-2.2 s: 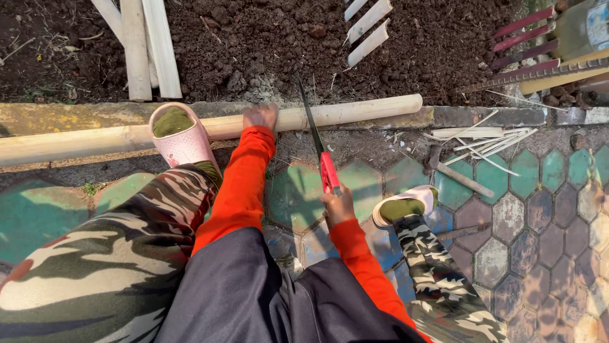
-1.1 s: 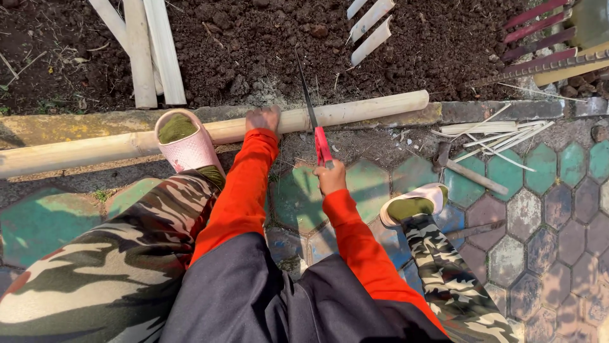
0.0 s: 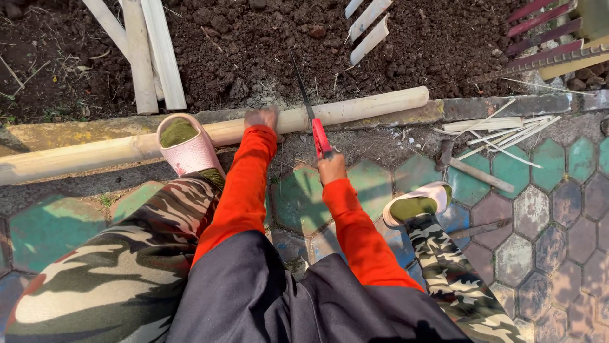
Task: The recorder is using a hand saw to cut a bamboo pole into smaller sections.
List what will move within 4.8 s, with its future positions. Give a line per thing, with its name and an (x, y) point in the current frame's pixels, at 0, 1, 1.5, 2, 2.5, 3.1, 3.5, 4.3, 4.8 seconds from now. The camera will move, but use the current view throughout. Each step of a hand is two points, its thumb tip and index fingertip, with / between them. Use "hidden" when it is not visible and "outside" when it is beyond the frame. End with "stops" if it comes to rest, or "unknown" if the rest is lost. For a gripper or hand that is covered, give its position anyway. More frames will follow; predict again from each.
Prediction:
hand saw with red handle: (312, 115) (321, 134) (322, 135) (323, 132) (320, 127) (313, 111) (313, 111) (320, 126) (319, 121)
left hand: (285, 142)/(270, 116) (285, 142)/(270, 118) (286, 141)/(273, 120) (287, 141)/(275, 117) (286, 141)/(275, 116) (288, 137)/(277, 112) (286, 141)/(278, 115) (275, 133)/(274, 114) (277, 131)/(275, 117)
right hand: (318, 161)/(320, 159) (325, 185)/(330, 182) (329, 185)/(330, 178) (328, 183)/(331, 173) (327, 174)/(330, 170) (320, 156)/(323, 154) (322, 155)/(323, 155) (327, 173)/(331, 170) (327, 163)/(329, 159)

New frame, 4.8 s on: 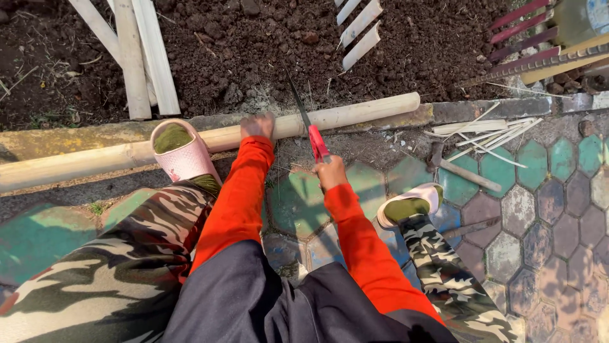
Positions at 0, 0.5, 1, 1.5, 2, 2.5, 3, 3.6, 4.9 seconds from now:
hand saw with red handle: (308, 125) (307, 118) (306, 113) (305, 113) (309, 110) (304, 109) (306, 115) (314, 145) (309, 129)
right hand: (316, 166)/(318, 162) (315, 160)/(318, 163) (313, 153)/(314, 148) (315, 157)/(314, 157) (317, 154)/(317, 153) (312, 147)/(312, 145) (314, 158)/(317, 162) (321, 192)/(322, 183) (314, 180)/(318, 179)

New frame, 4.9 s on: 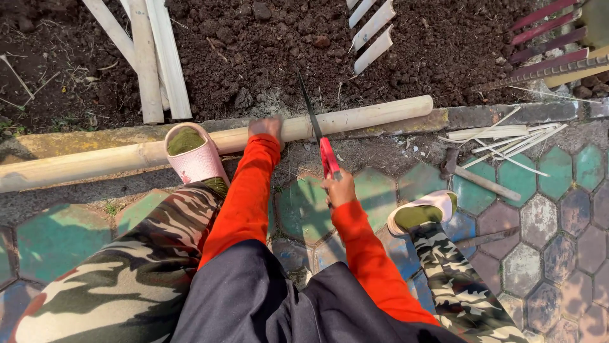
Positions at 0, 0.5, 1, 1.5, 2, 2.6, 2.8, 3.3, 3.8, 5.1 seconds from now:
hand saw with red handle: (319, 132) (323, 144) (324, 149) (325, 142) (324, 137) (315, 112) (324, 142) (325, 155) (322, 148) (325, 146)
left hand: (273, 137)/(272, 122) (276, 140)/(275, 126) (277, 144)/(274, 127) (287, 146)/(273, 126) (278, 140)/(276, 128) (283, 140)/(276, 121) (277, 143)/(274, 128) (278, 134)/(275, 128) (281, 143)/(278, 126) (274, 140)/(273, 122)
right hand: (325, 182)/(328, 181) (326, 190)/(329, 186) (332, 200)/(335, 195) (332, 189)/(334, 184) (330, 182)/(334, 181) (323, 150)/(322, 145) (329, 191)/(333, 187) (332, 206)/(332, 195) (329, 198)/(331, 193) (333, 197)/(334, 186)

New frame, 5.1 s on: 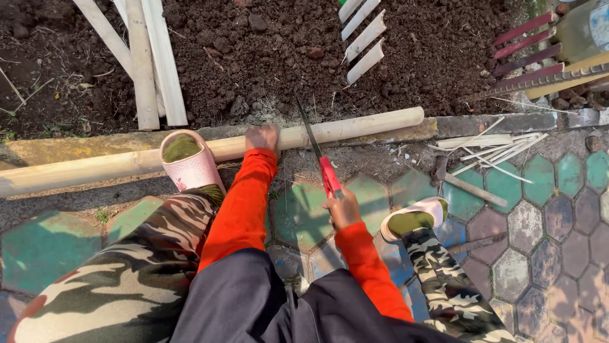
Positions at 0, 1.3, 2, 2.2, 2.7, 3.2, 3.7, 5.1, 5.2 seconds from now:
hand saw with red handle: (318, 152) (311, 130) (314, 138) (307, 126) (312, 135) (320, 150) (318, 144) (321, 149) (318, 142)
left hand: (267, 145)/(266, 127) (281, 156)/(269, 131) (274, 145)/(271, 129) (270, 149)/(264, 131) (273, 142)/(269, 125) (273, 138)/(272, 126) (272, 145)/(271, 123) (275, 146)/(270, 130) (278, 148)/(271, 127)
right hand: (326, 201)/(326, 191) (318, 175)/(322, 175) (319, 184)/(324, 183) (313, 171)/(316, 169) (321, 179)/(322, 175) (325, 199)/(327, 191) (324, 192)/(328, 189) (327, 193)/(330, 189) (322, 189)/(326, 186)

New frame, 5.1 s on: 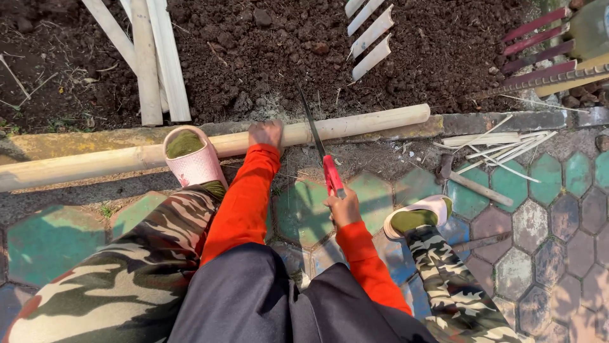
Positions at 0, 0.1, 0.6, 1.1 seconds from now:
hand saw with red handle: (321, 150) (318, 142) (316, 138) (312, 124)
right hand: (327, 193)/(330, 189) (322, 190)/(326, 186) (322, 182)/(325, 179) (322, 165)/(323, 164)

